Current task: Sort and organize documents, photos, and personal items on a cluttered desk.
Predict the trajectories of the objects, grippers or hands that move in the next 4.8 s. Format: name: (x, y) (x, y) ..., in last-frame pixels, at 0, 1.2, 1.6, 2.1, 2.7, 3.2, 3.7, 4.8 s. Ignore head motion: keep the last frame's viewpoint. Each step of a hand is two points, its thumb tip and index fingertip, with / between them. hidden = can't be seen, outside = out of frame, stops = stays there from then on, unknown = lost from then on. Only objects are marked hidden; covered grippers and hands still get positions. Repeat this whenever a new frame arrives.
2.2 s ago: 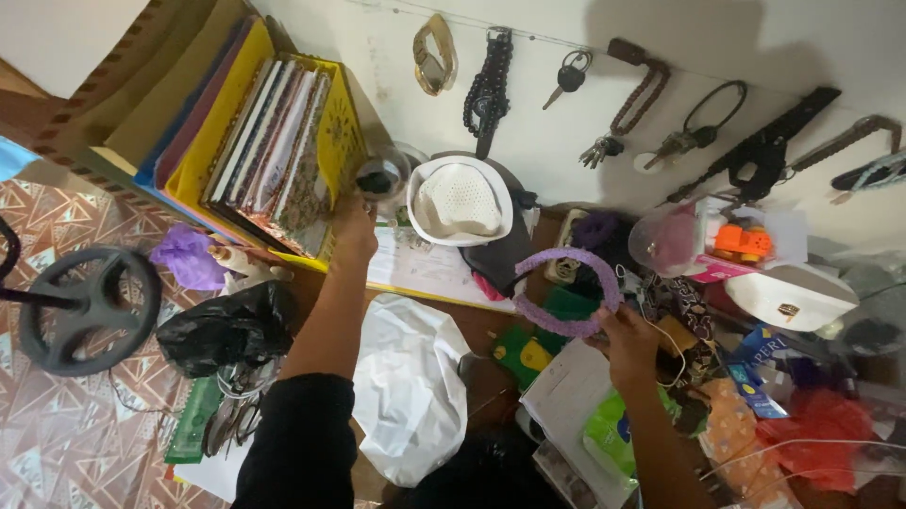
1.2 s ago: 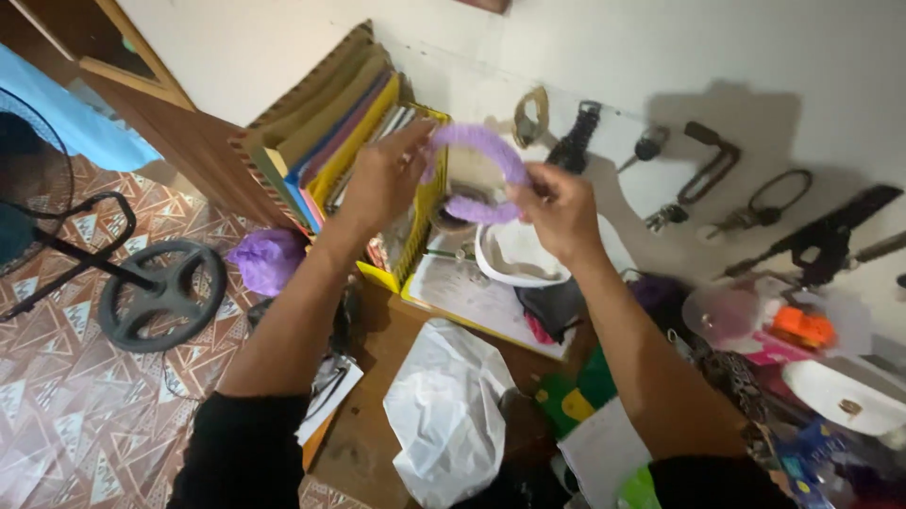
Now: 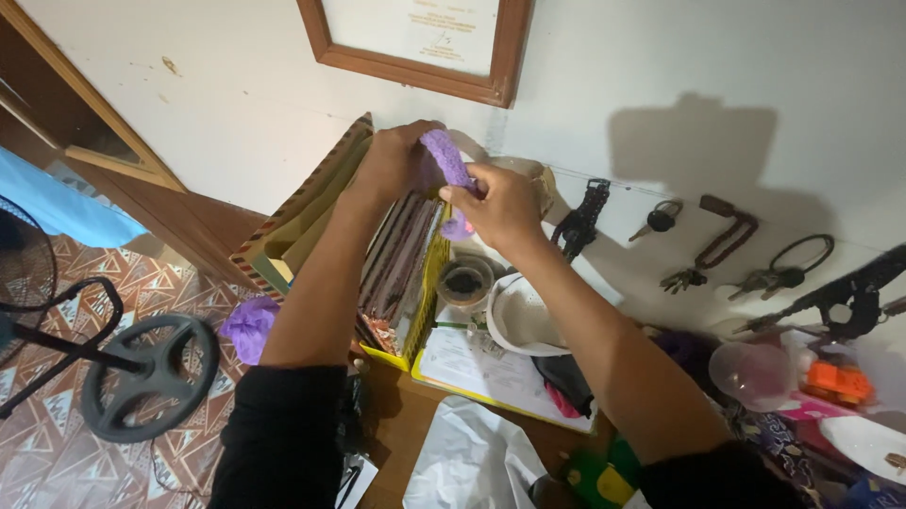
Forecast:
fuzzy purple headband: (449, 163) (378, 120) (373, 115) (363, 109) (382, 124) (371, 136) (371, 158) (542, 199)
left hand: (435, 162)/(439, 130) (327, 109)/(334, 102) (331, 130)/(339, 117) (349, 127)/(326, 115) (330, 134)/(329, 135) (327, 158)/(332, 158) (312, 173)/(328, 135) (589, 495)/(592, 479)
right hand: (443, 192)/(450, 177) (401, 151)/(388, 103) (397, 139)/(388, 101) (397, 138)/(382, 99) (420, 157)/(409, 114) (415, 154)/(392, 124) (473, 218)/(470, 180) (707, 442)/(698, 423)

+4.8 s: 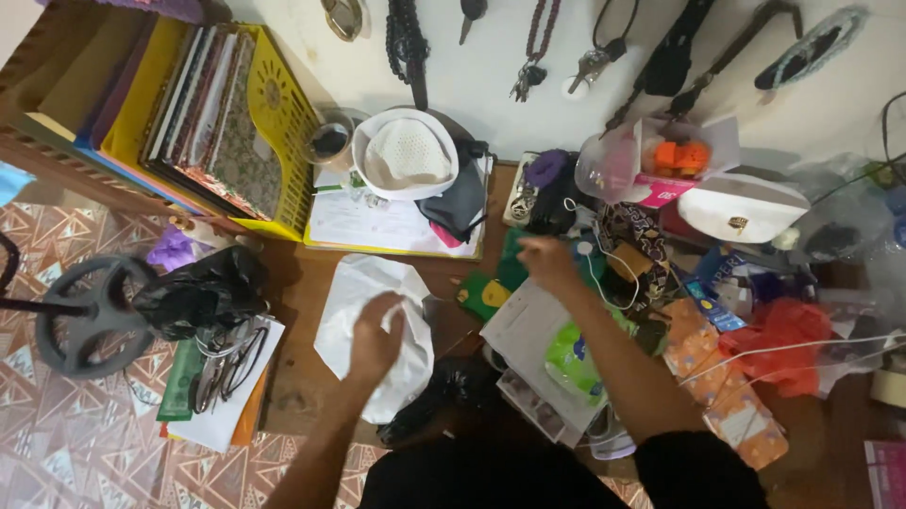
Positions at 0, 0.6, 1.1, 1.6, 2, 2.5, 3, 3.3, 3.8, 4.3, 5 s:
green wet wipes pack: (578, 361) (578, 361) (578, 361) (570, 360) (565, 357) (556, 346) (520, 325) (466, 305) (435, 293) (433, 300) (413, 252)
white printed document: (538, 346) (538, 346) (547, 350) (546, 339) (505, 318) (496, 320) (517, 338) stops
left hand: (400, 313)/(401, 300) (442, 343)/(441, 329) (503, 350)/(492, 334) (514, 338)/(511, 330) (465, 318)/(455, 305) (461, 327)/(434, 313) (513, 334)/(497, 313) (449, 300)/(453, 289) (429, 307)/(426, 293) (410, 301)/(414, 289) (386, 278)/(373, 250)
right hand: (522, 255)/(518, 242) (530, 265)/(535, 243) (594, 379)/(589, 319) (595, 345)/(592, 321) (585, 310)/(588, 303) (558, 355)/(547, 313) (534, 294)/(536, 285) (490, 285)/(491, 266) (461, 274)/(462, 248) (451, 272)/(442, 268) (461, 240)/(457, 235)

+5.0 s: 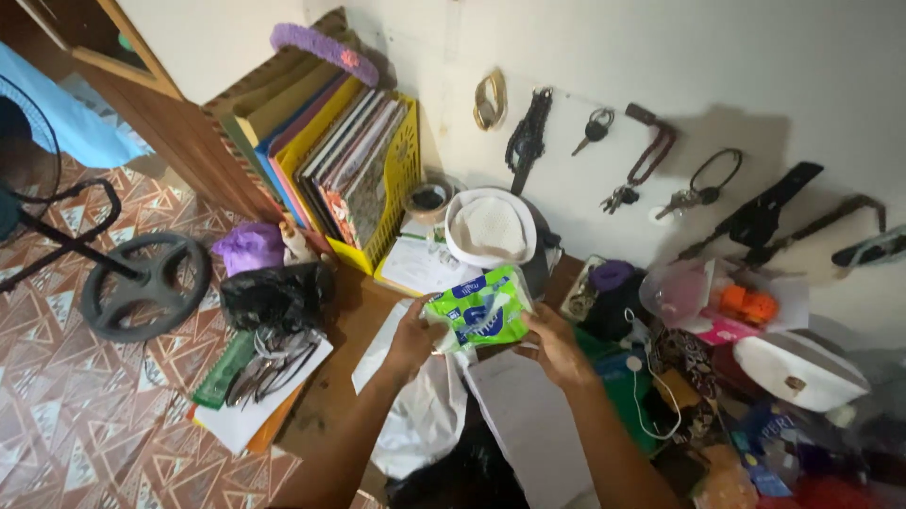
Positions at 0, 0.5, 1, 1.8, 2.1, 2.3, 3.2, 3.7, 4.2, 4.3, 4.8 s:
green wet wipes pack: (480, 311) (496, 218) (481, 223) (491, 219) stops
white plastic bag: (422, 403) (422, 403) (422, 403) (422, 403) (422, 403) (422, 403) (417, 317) (421, 312) (445, 328) (453, 333) (477, 327)
left hand: (446, 327)/(440, 298) (457, 213)/(449, 197) (469, 242)/(467, 230) (468, 266)/(466, 244) (427, 349)/(420, 335) unknown
right hand: (526, 313)/(520, 307) (519, 237)/(521, 241) (494, 237)/(507, 243) (512, 296)/(519, 277) (485, 343)/(489, 341) unknown

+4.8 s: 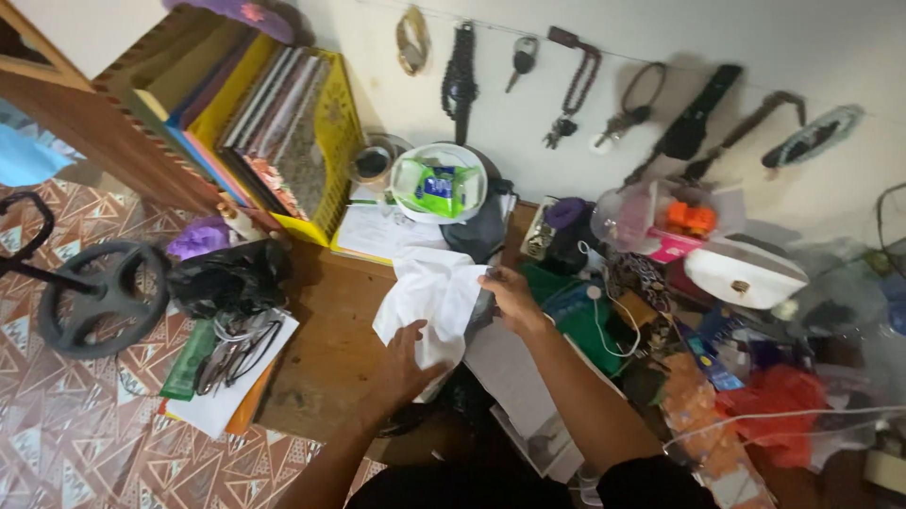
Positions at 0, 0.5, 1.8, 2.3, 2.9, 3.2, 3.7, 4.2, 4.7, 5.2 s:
white plastic bag: (429, 304) (441, 298) (438, 337) (420, 336) (422, 333) (431, 323) (431, 297) (396, 315) (384, 355) (384, 355)
clear round plastic container: (624, 219) (621, 220) (405, 157) (349, 216) stops
white printed document: (512, 375) (512, 375) (512, 375) (512, 375) (512, 375) (512, 375) (518, 341) (513, 340) (507, 345) (513, 311)
left hand: (445, 366)/(424, 321) (427, 346)/(432, 328) (404, 352)/(398, 338) (370, 347)/(365, 330) (426, 378)/(397, 346) (481, 408)/(454, 347) (404, 332)/(399, 319) (378, 341)/(371, 324) (470, 374)/(462, 366) (475, 335)/(483, 324)
right hand: (479, 281)/(480, 279) (606, 258)/(623, 252) (422, 188)/(421, 180) (369, 236)/(366, 234) (408, 243)/(414, 227) (498, 290)/(503, 286) (552, 339)/(565, 320) (548, 349)/(566, 323) (533, 348)/(548, 327) (557, 319)/(550, 304)

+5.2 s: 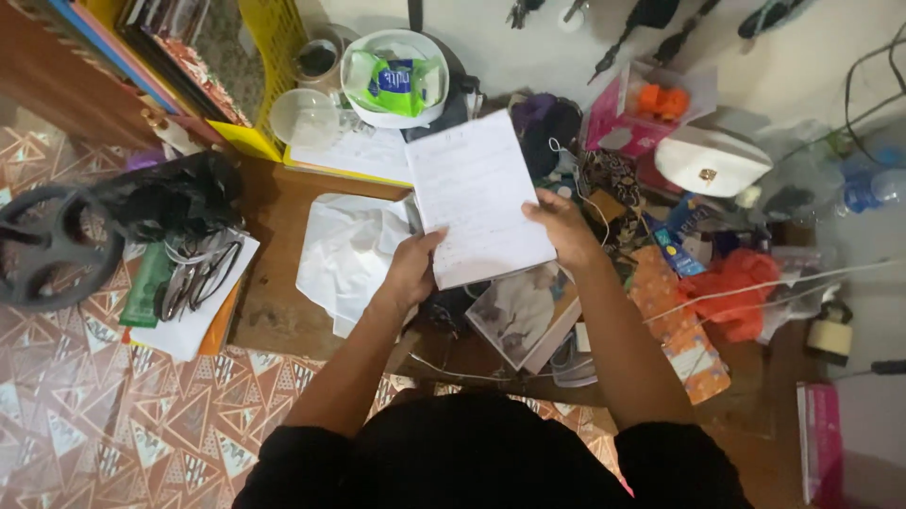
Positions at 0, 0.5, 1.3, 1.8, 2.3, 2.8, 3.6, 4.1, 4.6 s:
white printed document: (478, 201) (535, 218) (639, 223) (655, 231) (641, 212) (541, 226) (444, 181) (314, 228) (263, 205)
portrait photo of a man in white: (520, 311) (520, 311) (537, 319) (531, 309) (463, 270) (465, 223) (421, 226) (309, 260) (270, 266)
left hand: (443, 230)/(451, 222) (487, 238)/(488, 224) (518, 312)/(498, 278) (521, 301)/(508, 277) (449, 267)/(449, 252) (445, 223)/(436, 196) (399, 238)/(376, 214) (288, 277)/(261, 263) (259, 285)/(229, 268)
right hand: (524, 207)/(516, 195) (567, 222)/(559, 204) (665, 237)/(660, 220) (682, 247)/(687, 229) (667, 229)/(671, 208) (544, 218)/(519, 208) (454, 228)/(450, 210) (349, 251)/(351, 241) (317, 266)/(318, 256)

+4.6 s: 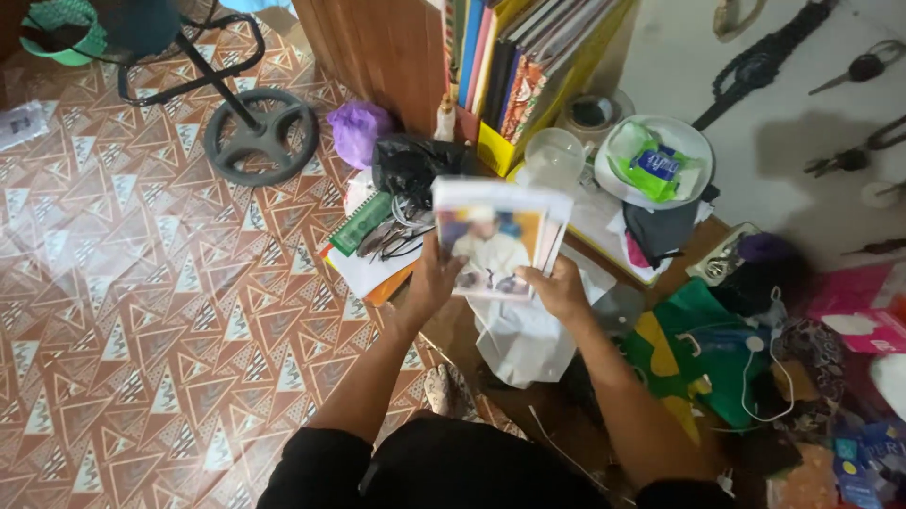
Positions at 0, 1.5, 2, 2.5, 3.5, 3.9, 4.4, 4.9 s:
white printed document: (510, 198) (519, 281) (518, 283) (505, 283) (439, 267) (432, 272) stops
portrait photo of a man in white: (490, 250) (467, 295) (465, 297) (451, 296) hidden hidden hidden hidden
stack of papers with green notebook and eyeglasses: (379, 243) (387, 244) (387, 244) (390, 242) (398, 243) (398, 244) (401, 234) (428, 248)
left hand: (464, 258)/(448, 230) (353, 256)/(343, 249) (353, 259)/(337, 248) (352, 256)/(339, 241) (360, 256)/(345, 240) (360, 254)/(349, 242) (351, 242)/(320, 237) (532, 376)/(542, 321)
right hand: (520, 271)/(522, 262) (485, 316)/(485, 309) (481, 318)/(484, 314) (466, 313)/(469, 310) (426, 279)/(422, 272) (453, 282)/(453, 270) (571, 322)/(552, 287) (591, 305)/(573, 291)

